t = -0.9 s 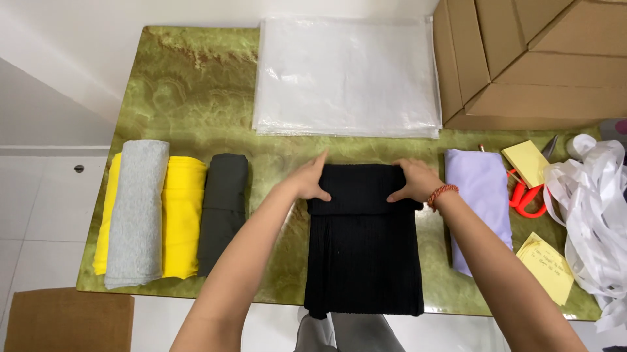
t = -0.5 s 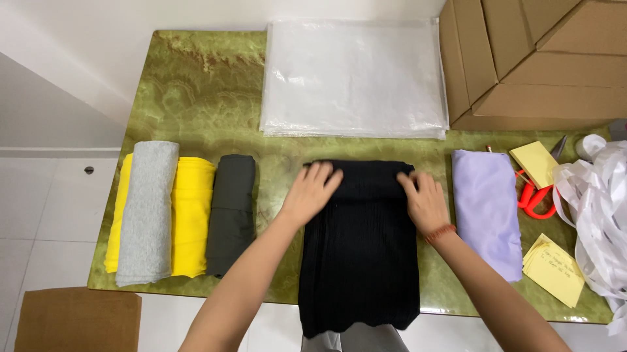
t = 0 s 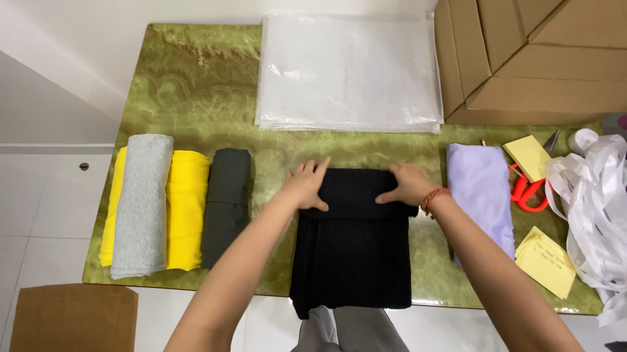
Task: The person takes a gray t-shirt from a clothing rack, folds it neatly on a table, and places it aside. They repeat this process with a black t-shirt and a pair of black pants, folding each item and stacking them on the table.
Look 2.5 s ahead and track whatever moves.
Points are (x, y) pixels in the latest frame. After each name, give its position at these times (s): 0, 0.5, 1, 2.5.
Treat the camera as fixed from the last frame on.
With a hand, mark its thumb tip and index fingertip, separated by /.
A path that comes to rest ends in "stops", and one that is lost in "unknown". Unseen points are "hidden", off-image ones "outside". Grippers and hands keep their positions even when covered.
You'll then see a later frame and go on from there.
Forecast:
black ribbed garment: (354, 238) (348, 267) (343, 267) (393, 235)
left hand: (327, 212)/(328, 158) (313, 274)/(316, 265) (314, 262)/(327, 204) (413, 260)/(378, 210)
right hand: (374, 200)/(384, 170) (368, 289)/(371, 274) (372, 262)/(385, 225) (470, 264)/(487, 245)

